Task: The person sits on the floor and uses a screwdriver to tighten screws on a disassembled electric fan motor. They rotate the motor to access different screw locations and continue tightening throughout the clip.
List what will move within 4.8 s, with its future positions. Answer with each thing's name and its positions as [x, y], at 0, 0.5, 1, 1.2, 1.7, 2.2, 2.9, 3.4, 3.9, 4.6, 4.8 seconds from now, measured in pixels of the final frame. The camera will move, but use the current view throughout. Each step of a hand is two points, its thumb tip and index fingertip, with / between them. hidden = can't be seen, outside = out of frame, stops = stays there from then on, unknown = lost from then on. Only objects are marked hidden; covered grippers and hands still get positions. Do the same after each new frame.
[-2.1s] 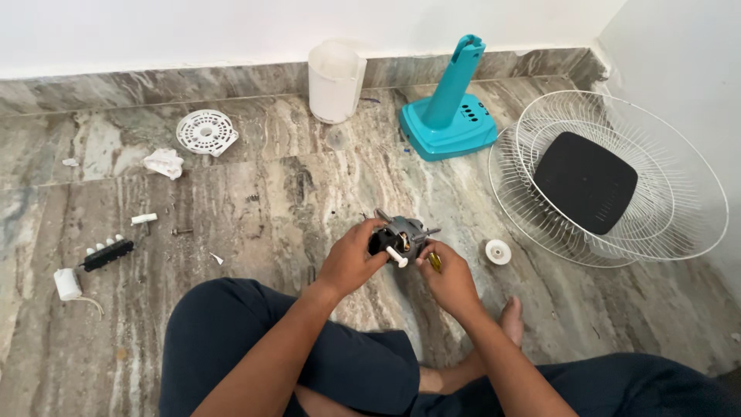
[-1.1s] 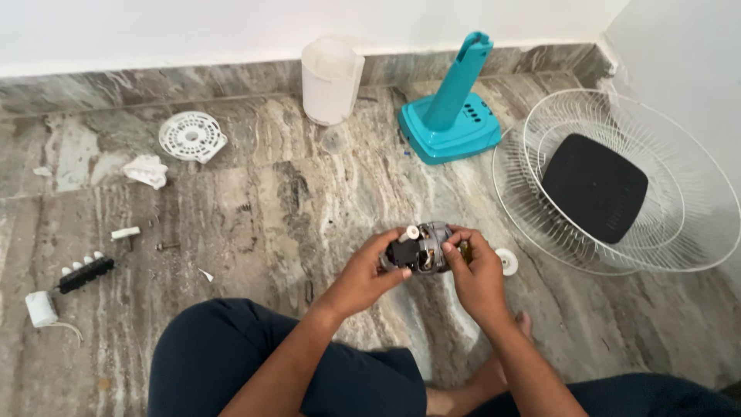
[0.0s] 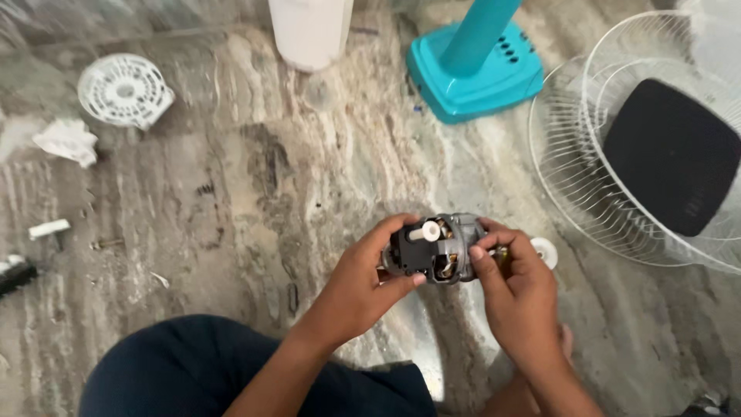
grey and black fan motor: [438, 249] [435, 244] [428, 235] [431, 243] [432, 254] [432, 250] [431, 253] [428, 251] [429, 251] [427, 250] [434, 254]
yellow-handled screwdriver: [499, 256] [504, 272] [462, 295] [478, 280] [463, 273] [455, 276] [444, 275] [453, 269] [463, 260] [452, 274] [504, 247]
small silver screw: hidden hidden [418, 279] [428, 267] [422, 269] hidden hidden [413, 274] [415, 275] [410, 272] [413, 269]
left hand: [421, 280]/[418, 222] [421, 270]/[419, 212] [408, 261]/[403, 206] [409, 269]/[411, 214] [420, 281]/[416, 223] [412, 280]/[416, 222] [420, 277]/[420, 223] [419, 278]/[418, 222] [420, 280]/[417, 223] stops
right hand: [476, 256]/[477, 252] [462, 260]/[470, 247] [419, 288]/[430, 275] [434, 276]/[435, 264] [429, 275]/[425, 266] [425, 277]/[427, 267] [421, 274]/[419, 260] [423, 271]/[440, 272] [423, 270]/[448, 265] [431, 264]/[442, 252] [479, 255]/[480, 226]

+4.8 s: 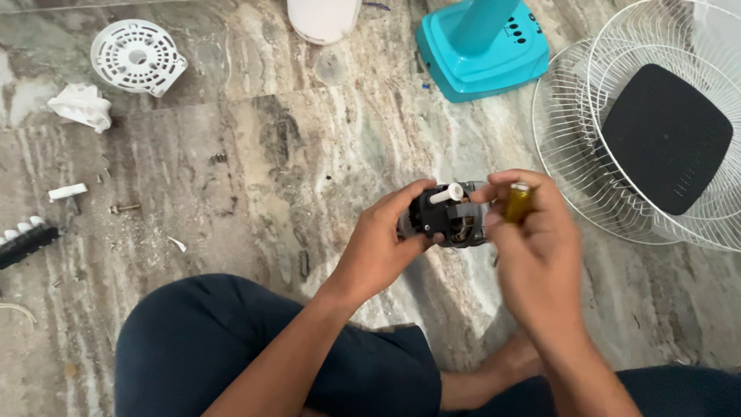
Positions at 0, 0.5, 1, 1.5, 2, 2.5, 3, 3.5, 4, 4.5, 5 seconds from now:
yellow-handled screwdriver: [516, 204] [492, 221] [480, 221] [478, 218] [470, 221] [467, 218] [466, 219] [463, 215] [460, 212] [469, 207] [476, 209]
right hand: [493, 212]/[495, 185] [493, 218]/[508, 208] [462, 222]/[492, 189] [458, 215]/[481, 179] [461, 217]/[473, 186] [460, 219]/[480, 190] [458, 219]/[470, 173] [476, 207]/[482, 181] [471, 220]/[475, 194] [485, 206]/[494, 181] [487, 207]/[494, 178]

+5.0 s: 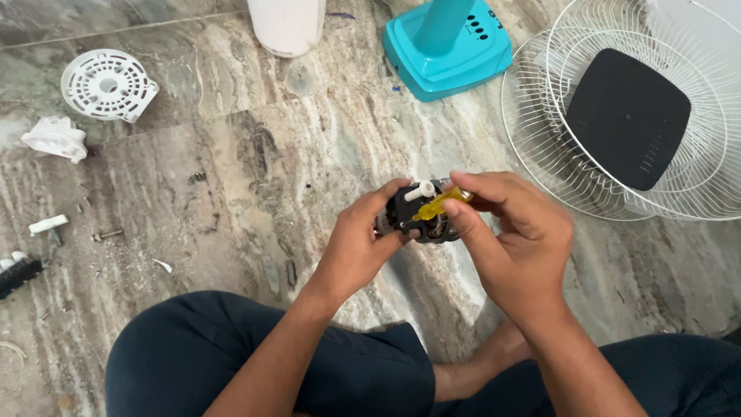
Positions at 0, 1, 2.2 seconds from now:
right hand: [449, 203]/[452, 173] [438, 223]/[434, 172] [425, 221]/[435, 189]

